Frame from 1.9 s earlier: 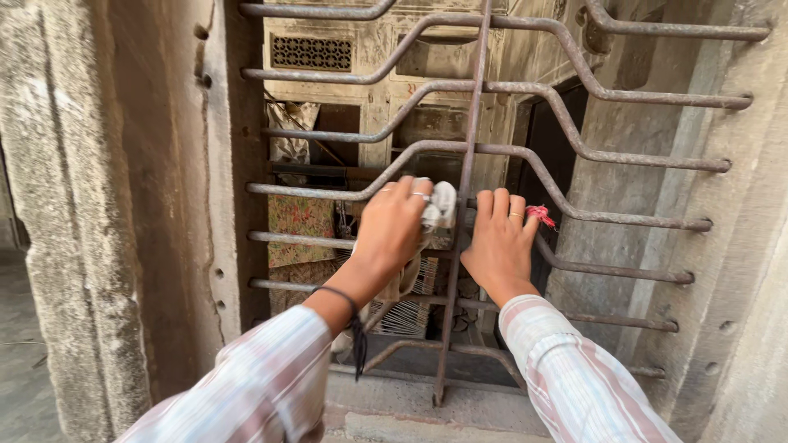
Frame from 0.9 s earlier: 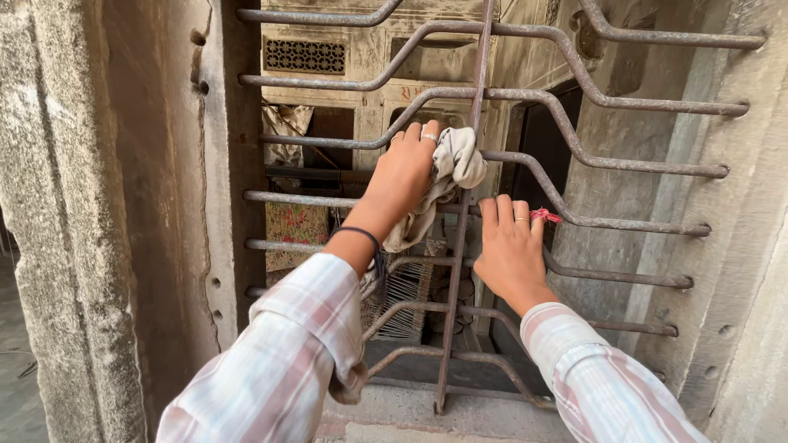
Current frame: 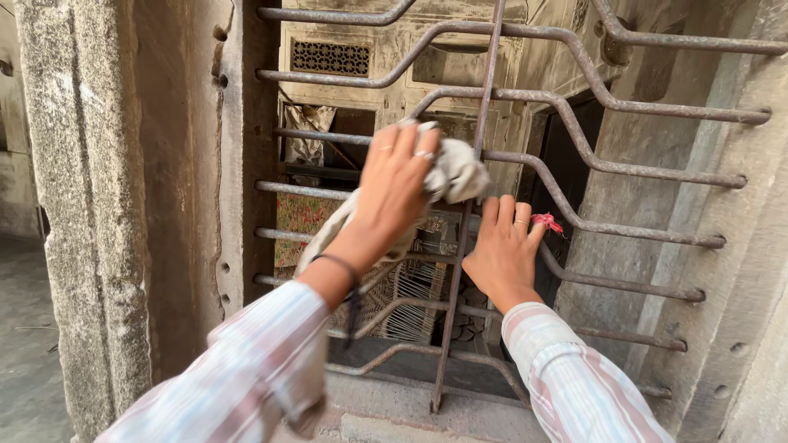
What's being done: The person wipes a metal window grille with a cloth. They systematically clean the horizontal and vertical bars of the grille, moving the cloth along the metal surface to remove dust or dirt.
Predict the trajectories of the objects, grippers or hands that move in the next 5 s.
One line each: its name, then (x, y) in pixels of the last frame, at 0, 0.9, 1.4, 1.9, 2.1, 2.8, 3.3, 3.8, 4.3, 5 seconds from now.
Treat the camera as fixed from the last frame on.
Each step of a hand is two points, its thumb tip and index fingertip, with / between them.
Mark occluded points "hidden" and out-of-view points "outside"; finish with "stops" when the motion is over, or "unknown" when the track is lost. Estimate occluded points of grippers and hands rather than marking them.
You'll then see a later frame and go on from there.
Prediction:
off-white cleaning cloth: (446, 175) (327, 215) (369, 202) (349, 228) (314, 220) (342, 312) (415, 289) (400, 280) (408, 230) (448, 298)
left hand: (423, 179)/(432, 140) (299, 206)/(310, 184) (354, 210)/(348, 177) (330, 217)/(345, 185) (286, 215)/(298, 180) (341, 326)/(359, 261) (421, 268)/(415, 240) (388, 264)/(396, 243) (390, 209)/(397, 179) (419, 209)/(419, 199)
right hand: (486, 252)/(492, 210) (485, 251)/(482, 212) (488, 246)/(487, 212) (486, 247)/(485, 211) (485, 246)/(483, 209) (485, 269)/(482, 206) (426, 281)/(440, 247) (411, 310)/(405, 257) (410, 246)/(428, 211) (476, 311)/(459, 272)

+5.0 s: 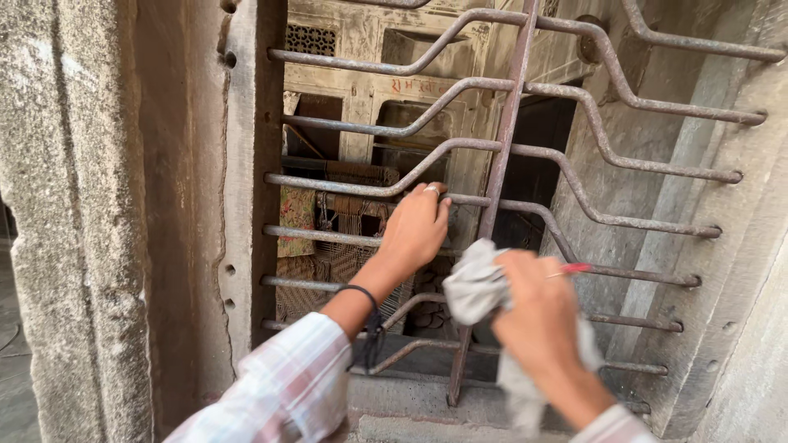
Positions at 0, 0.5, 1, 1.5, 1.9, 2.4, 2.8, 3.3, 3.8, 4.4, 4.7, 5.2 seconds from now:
off-white cleaning cloth: (486, 289) (573, 246) (559, 273) (487, 187) (512, 224) (545, 283) (502, 182) (461, 274) (497, 245) (465, 216) (446, 315) (513, 193)
left hand: (445, 199)/(441, 189) (477, 212)/(448, 196) (451, 217)/(449, 205) (450, 198)/(446, 199) (444, 198)/(439, 204) (448, 189)/(442, 205) (449, 186)/(445, 201) (450, 187)/(443, 203) (449, 187)/(442, 202) (447, 195)/(440, 201) (446, 187)/(438, 202) (449, 185)/(440, 197)
right hand: (515, 301)/(499, 263) (581, 253)/(593, 218) (571, 284)/(578, 246) (505, 208)/(494, 171) (491, 200)/(492, 185) (567, 268)/(534, 236) (524, 192)/(505, 136) (476, 295)/(472, 252) (525, 254)/(504, 205) (474, 249)/(480, 204) (459, 350)/(461, 304) (516, 212)/(532, 164)

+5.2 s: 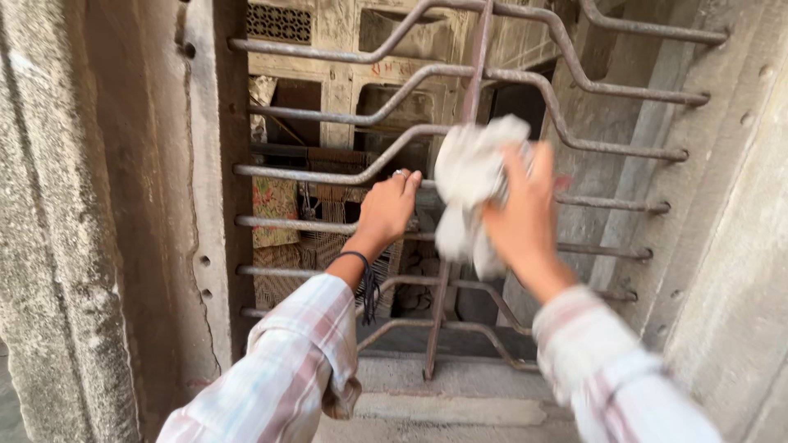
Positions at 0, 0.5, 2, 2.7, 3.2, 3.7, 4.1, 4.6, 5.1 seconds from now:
off-white cleaning cloth: (474, 178) (432, 206) (456, 164) (500, 363) (521, 154) (588, 189) (584, 129) (637, 150) (528, 97)
left hand: (418, 172)/(411, 185) (421, 187)/(410, 190) (416, 188)/(408, 172) (383, 286)/(380, 271) (465, 169)/(450, 113) (498, 164)/(459, 121) (488, 149)/(453, 116) (484, 150)/(451, 115) (483, 160)/(448, 122)
right hand: (478, 197)/(491, 149) (441, 231)/(451, 187) (453, 189)/(481, 133) (512, 372)/(501, 326) (550, 157)/(552, 111) (609, 203)/(623, 153) (611, 144)/(600, 107) (672, 170)/(666, 124) (554, 143)/(543, 74)

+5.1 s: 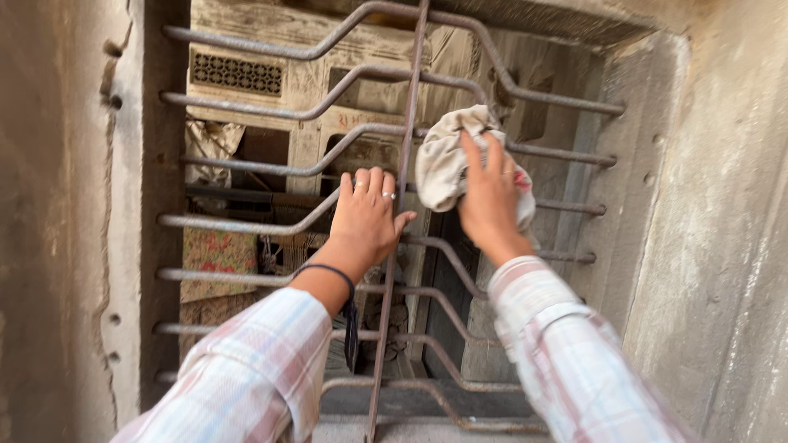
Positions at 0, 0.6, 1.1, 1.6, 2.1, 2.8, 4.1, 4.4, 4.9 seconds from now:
off-white cleaning cloth: (453, 158) (548, 202) (482, 205) (547, 205) (540, 226) (459, 246) (535, 289) (598, 287) (547, 262)
right hand: (479, 199)/(463, 139) (547, 216)/(572, 175) (511, 217)/(496, 177) (544, 220)/(574, 174) (563, 221)/(552, 195) (473, 268)/(470, 218) (561, 307)/(532, 269) (625, 299)/(625, 280) (573, 286)/(547, 229)

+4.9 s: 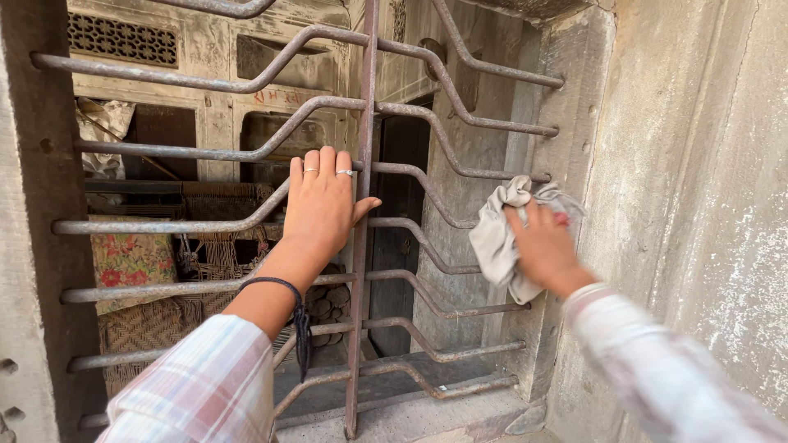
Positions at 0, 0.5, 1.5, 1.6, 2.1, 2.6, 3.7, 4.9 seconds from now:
off-white cleaning cloth: (507, 231) (495, 265) (493, 268) (499, 262) (439, 153) (493, 176) (510, 180) (471, 176)
right hand: (532, 252)/(505, 200) (512, 295)/(508, 253) (524, 276)/(509, 250) (516, 255)/(504, 233) (471, 185)/(462, 125) (523, 179)/(511, 153) (532, 182)/(525, 161) (442, 179)/(448, 145)

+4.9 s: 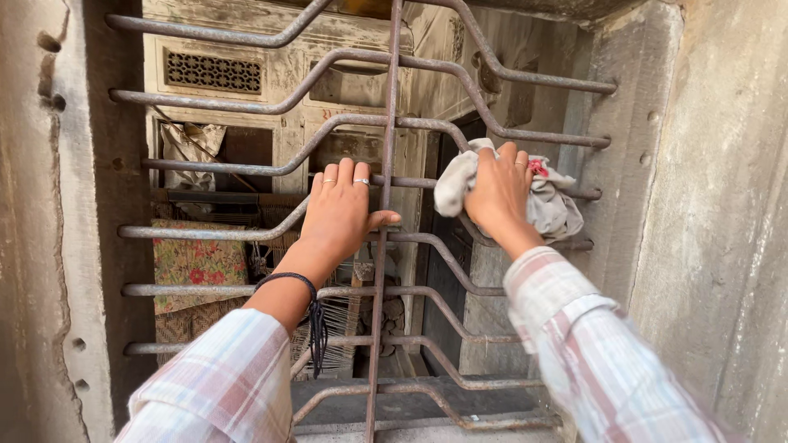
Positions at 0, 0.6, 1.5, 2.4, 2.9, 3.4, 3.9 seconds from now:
off-white cleaning cloth: (505, 191) (523, 194) (511, 196) (507, 198) (539, 198) (535, 207) (560, 240)
right hand: (474, 195)/(480, 160) (529, 205)/(517, 174) (492, 202)/(487, 166) (496, 197)/(485, 165) (553, 200)/(549, 174) (551, 197)/(536, 174) (580, 254)/(565, 211)

